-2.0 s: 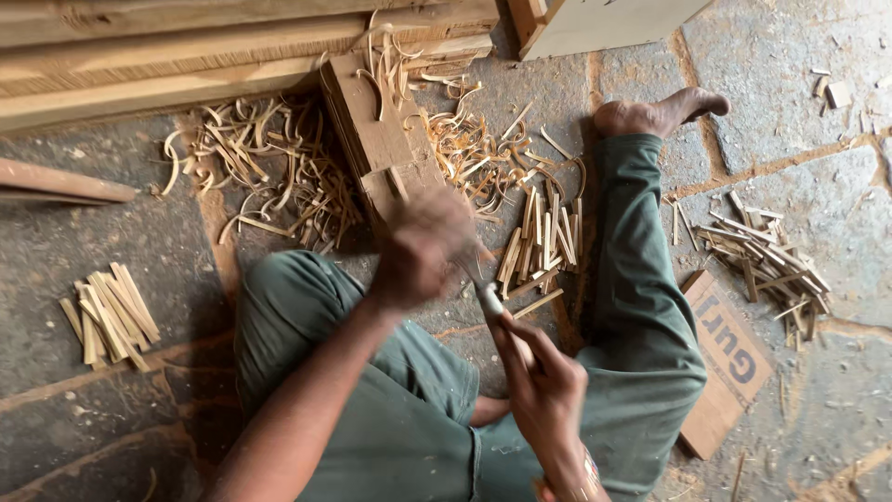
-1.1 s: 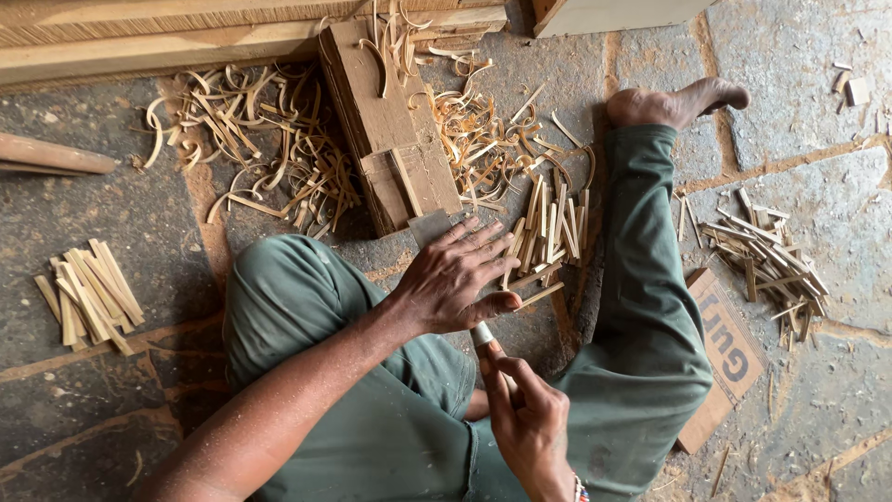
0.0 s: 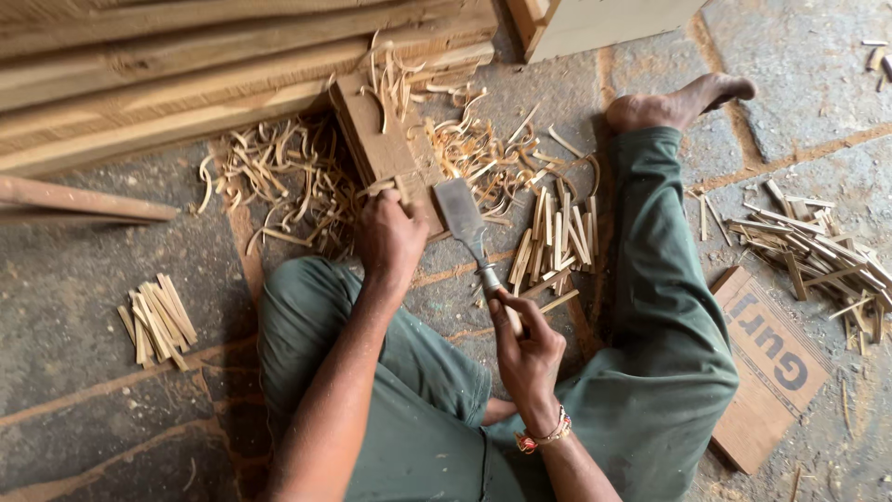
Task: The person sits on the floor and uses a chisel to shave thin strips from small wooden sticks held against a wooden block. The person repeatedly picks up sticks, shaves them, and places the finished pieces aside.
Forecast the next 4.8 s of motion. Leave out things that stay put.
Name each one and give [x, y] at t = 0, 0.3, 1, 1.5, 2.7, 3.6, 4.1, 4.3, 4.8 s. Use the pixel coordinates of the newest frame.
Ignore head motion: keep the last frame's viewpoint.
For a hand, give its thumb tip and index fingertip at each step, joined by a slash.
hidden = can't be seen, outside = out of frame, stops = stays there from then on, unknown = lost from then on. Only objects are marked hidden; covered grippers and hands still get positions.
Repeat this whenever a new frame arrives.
wide chisel with wooden handle: [479, 257] [482, 257] [482, 257] [482, 259] [463, 320] [442, 254] [440, 244] [441, 250] [500, 280]
small wooden stick: [404, 197] [370, 201] [403, 200] [408, 196] [385, 195] [385, 195] [392, 195] [394, 195] [400, 195]
left hand: [412, 203]/[403, 208] [374, 215]/[369, 217] [411, 210]/[397, 211] [410, 204]/[403, 205] [501, 316]/[471, 311] [477, 250]/[490, 206] [407, 160]/[385, 137] [414, 165]/[401, 154] [419, 211]/[407, 218]
right hand: [497, 306]/[500, 294] [497, 303]/[500, 293] [494, 303]/[497, 295] [494, 303]/[497, 295] [487, 378]/[489, 359] [455, 303]/[454, 302] [460, 292]/[462, 279] [459, 298]/[462, 285] [517, 334]/[523, 316]

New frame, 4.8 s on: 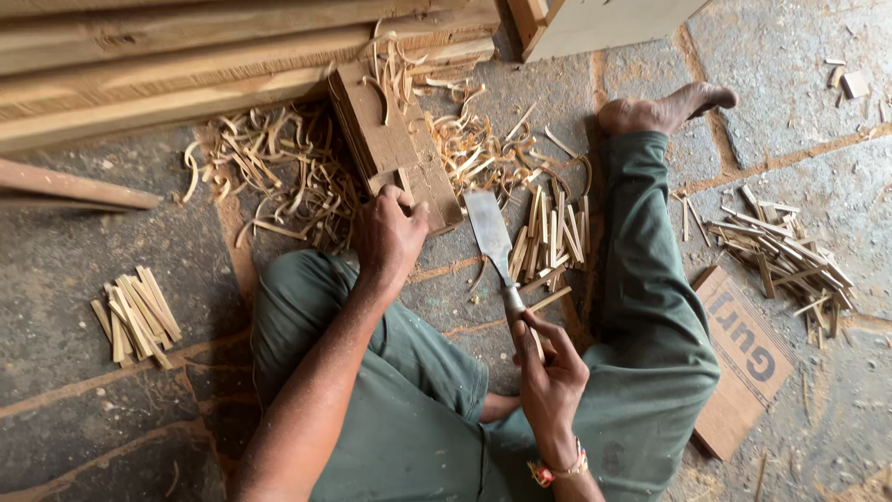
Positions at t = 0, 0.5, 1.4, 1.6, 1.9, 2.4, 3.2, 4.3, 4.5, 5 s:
wide chisel with wooden handle: [503, 276] [505, 278] [478, 320] [472, 319] [469, 318] [461, 309] [497, 253] [459, 290] [455, 282] [442, 249]
left hand: [422, 206]/[409, 212] [417, 203]/[406, 213] [514, 329]/[474, 317] [509, 320]/[467, 314] [510, 315]/[466, 311] [486, 310]/[501, 272] [511, 294]/[513, 244] [499, 300]/[502, 244] [495, 283]/[500, 227] [482, 217]/[485, 173]
right hand: [520, 329]/[525, 312] [520, 332]/[526, 315] [494, 375]/[498, 355] [490, 374]/[493, 354] [487, 372]/[489, 354] [471, 359]/[475, 365] [509, 314]/[516, 293] [474, 341]/[474, 341] [467, 324]/[466, 319] [453, 293]/[454, 295]

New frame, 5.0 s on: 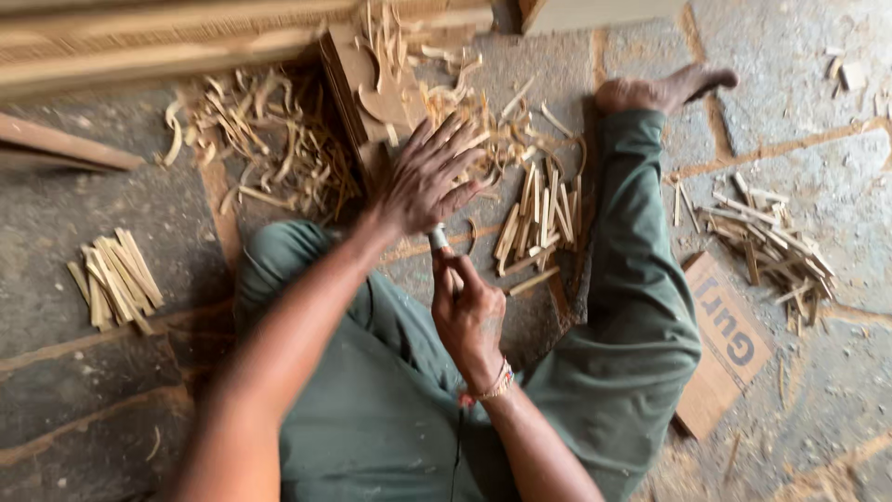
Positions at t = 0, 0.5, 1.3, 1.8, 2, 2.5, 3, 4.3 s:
wide chisel with wooden handle: [432, 220] [434, 216] [467, 219] [469, 217] [474, 234] [455, 280] [446, 284] [475, 217]
small wooden stick: [393, 139] [397, 147] [402, 155] [400, 172] [397, 171] [397, 171] [397, 171] [398, 164]
left hand: [474, 189]/[479, 145] [369, 140]/[355, 129] [409, 170]/[396, 174] [402, 161]/[394, 174] [436, 156]/[425, 162] [493, 273]/[466, 267] [485, 293]/[487, 241] [411, 173]/[399, 178]
right hand: [442, 265]/[443, 266] [445, 262]/[447, 260] [478, 265]/[479, 260] [479, 263]/[482, 257] [488, 281]/[489, 268] [475, 336]/[478, 316] [459, 332]/[460, 337] [489, 267]/[489, 257]

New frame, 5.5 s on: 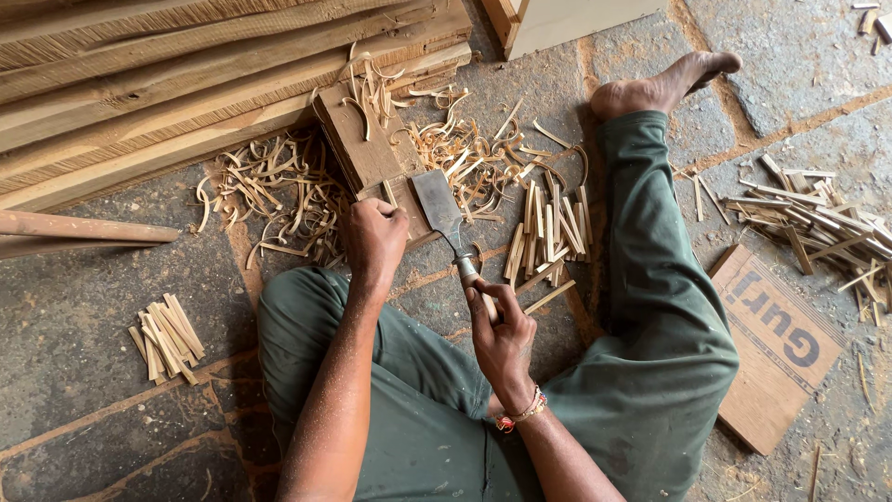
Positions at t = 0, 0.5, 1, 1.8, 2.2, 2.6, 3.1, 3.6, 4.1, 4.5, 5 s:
wide chisel with wooden handle: [457, 250] [469, 273] [459, 304] [453, 308] [442, 281] [430, 252] [464, 304] [456, 296] [430, 245] [471, 260] [476, 265]
small wooden stick: [390, 199] [390, 205] [390, 205] [390, 205] [390, 205] [390, 205] [390, 205] [390, 205] [391, 205] [391, 205] [325, 210]
left hand: [400, 210]/[396, 218] [464, 253]/[462, 238] [490, 284]/[463, 287] [488, 290]/[491, 245] [481, 260]/[480, 214] [470, 231]/[472, 180] [497, 300]/[478, 284] [489, 277]/[500, 233] [464, 216]/[472, 172] [409, 204]/[391, 212] [333, 232]/[324, 233]
right hand: [473, 293]/[478, 289] [497, 330]/[499, 309] [492, 360]/[493, 338] [477, 362]/[479, 360] [460, 330]/[464, 334] [450, 290]/[450, 284] [498, 363]/[497, 340] [479, 349]/[483, 348] [451, 289]/[452, 289] [491, 309]/[494, 297] [493, 308]/[496, 298]

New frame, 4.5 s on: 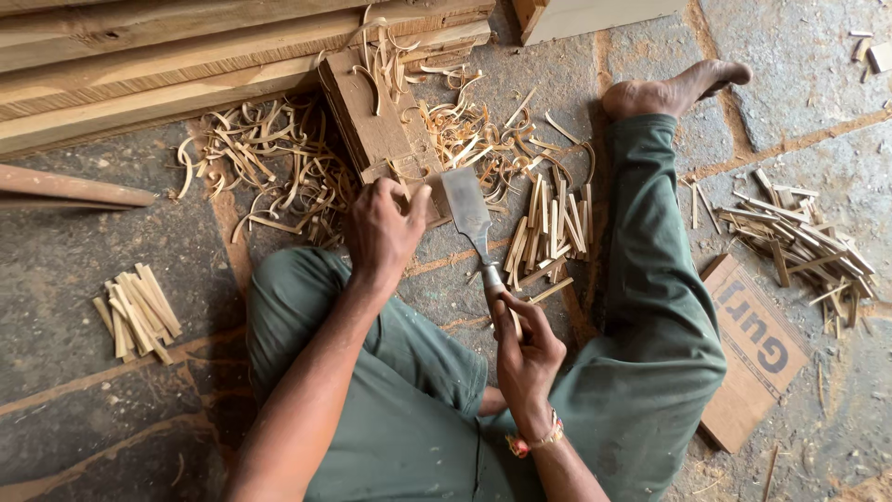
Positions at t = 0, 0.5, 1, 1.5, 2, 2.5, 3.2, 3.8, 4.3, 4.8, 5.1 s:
wide chisel with wooden handle: [484, 254] [488, 259] [468, 264] [512, 244] [479, 257] [483, 260] [479, 256] [478, 254] [466, 302] [453, 303] [458, 305]
small wooden stick: [401, 188] [337, 189] [422, 256] [424, 250] [457, 277] [436, 237] [404, 190] [405, 196] [395, 184] stops
left hand: [420, 189]/[399, 196] [343, 213]/[332, 214] [416, 256]/[408, 245] [422, 257]/[417, 241] [451, 284]/[455, 267] [430, 234]/[428, 235] [406, 195]/[403, 198] [404, 175]/[393, 191] [507, 298]/[482, 290] stops
right hand: [501, 306]/[504, 294] [502, 305]/[505, 294] [492, 315]/[491, 306] [524, 294]/[526, 285] [502, 301]/[503, 294] [502, 302]/[505, 295] [498, 300]/[503, 294] [495, 302]/[502, 291] [487, 358]/[492, 333] [479, 360]/[480, 341] [484, 363]/[485, 345]

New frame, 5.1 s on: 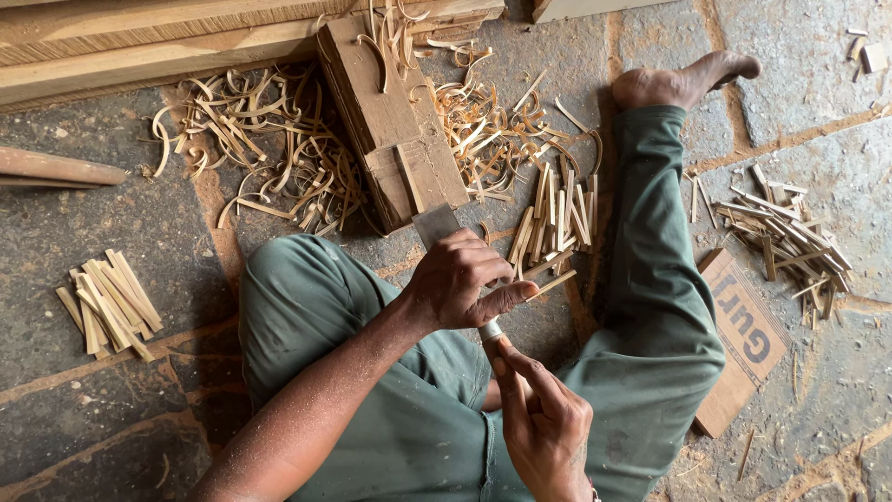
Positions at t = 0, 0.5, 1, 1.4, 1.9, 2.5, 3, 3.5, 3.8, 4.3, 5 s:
wide chisel with wooden handle: [477, 304] [469, 295] [450, 233] [495, 274] [490, 307] [465, 277] [452, 238] [503, 242] [498, 243] [479, 236] [459, 241]
small wooden stick: [410, 179] [410, 179] [410, 179] [410, 179] [410, 179] [410, 179] [410, 179] [410, 179] [439, 172] [411, 226] [504, 317]
left hand: [532, 297]/[503, 288] [522, 305]/[511, 255] [500, 226]/[495, 183] [525, 283]/[512, 245] [539, 311]/[504, 297] [491, 264]/[508, 228] [494, 220]/[505, 182] [414, 184]/[403, 186] [426, 188]/[419, 192] [390, 240]/[380, 234] [443, 281]/[443, 264]
right hand: [504, 366]/[505, 347] [490, 360]/[489, 353] [469, 281]/[468, 284] [518, 329]/[520, 303] [517, 362]/[516, 338] [488, 322]/[488, 329] [471, 283]/[468, 282] [522, 296]/[520, 280] [518, 295]/[519, 281] [503, 279]/[499, 273] [494, 281]/[491, 274]

